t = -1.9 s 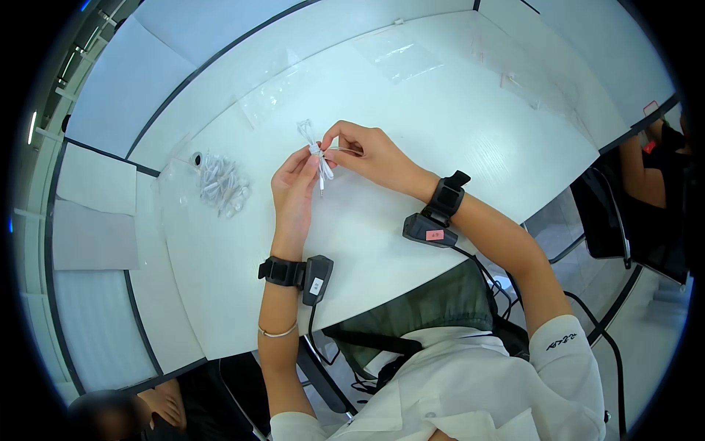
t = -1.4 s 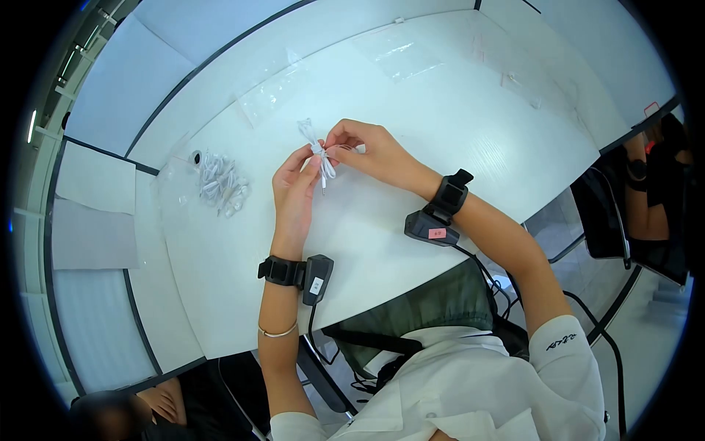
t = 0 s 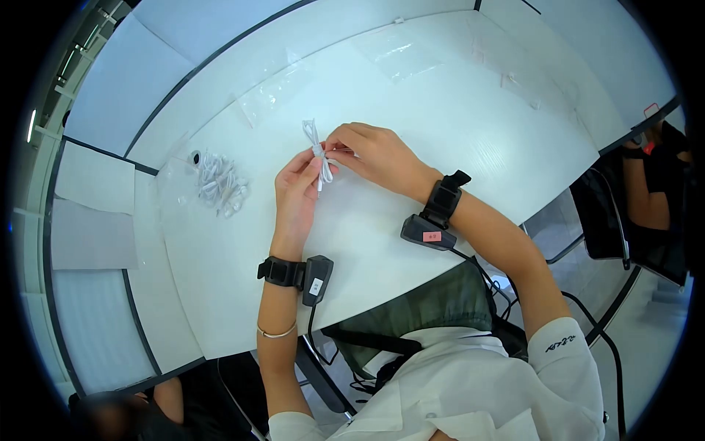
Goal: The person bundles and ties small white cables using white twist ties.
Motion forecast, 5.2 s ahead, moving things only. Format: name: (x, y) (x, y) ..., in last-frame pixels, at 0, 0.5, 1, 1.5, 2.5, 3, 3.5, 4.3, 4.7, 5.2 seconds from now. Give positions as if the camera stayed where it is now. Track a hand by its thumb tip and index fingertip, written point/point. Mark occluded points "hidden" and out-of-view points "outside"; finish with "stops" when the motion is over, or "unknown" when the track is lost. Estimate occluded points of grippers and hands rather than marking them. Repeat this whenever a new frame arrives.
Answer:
left hand: (316, 157)/(326, 146) (317, 159)/(320, 145) (323, 158)/(321, 144) (329, 162)/(318, 147) (328, 160)/(323, 148) (324, 160)/(319, 149) (322, 159)/(321, 153) (319, 162)/(320, 154) (314, 164)/(310, 144) (316, 163)/(308, 149)

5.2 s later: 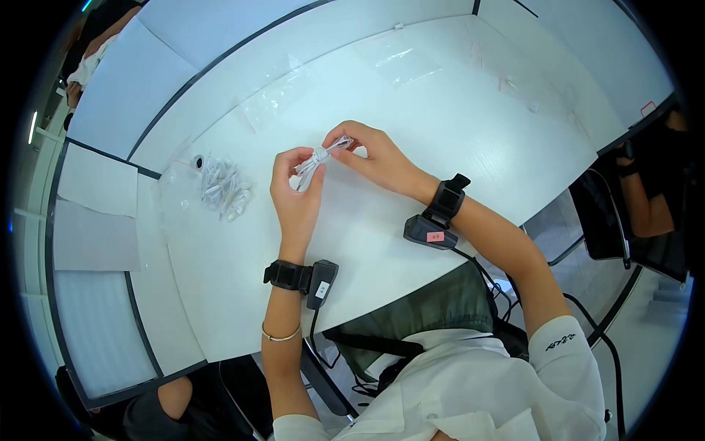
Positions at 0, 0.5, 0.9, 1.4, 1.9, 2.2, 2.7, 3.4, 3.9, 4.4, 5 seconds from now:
left hand: (319, 167)/(311, 153) (315, 168)/(307, 157) (313, 164)/(303, 157) (307, 158)/(310, 152) (307, 162)/(313, 146) (315, 162)/(315, 146) (321, 163)/(318, 147) stops
right hand: (337, 153)/(330, 147) (349, 158)/(329, 125) (345, 150)/(333, 115) (331, 164)/(333, 161) (332, 159)/(333, 160) (334, 159)/(336, 160) (335, 163)/(333, 160) (335, 159)/(338, 155) (336, 168)/(340, 163) stops

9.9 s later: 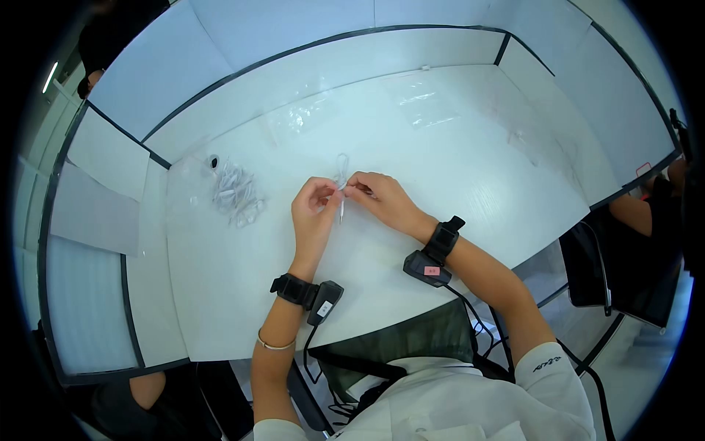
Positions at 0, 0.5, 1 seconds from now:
left hand: (339, 192)/(336, 191) (330, 189)/(326, 186) (329, 187)/(321, 184)

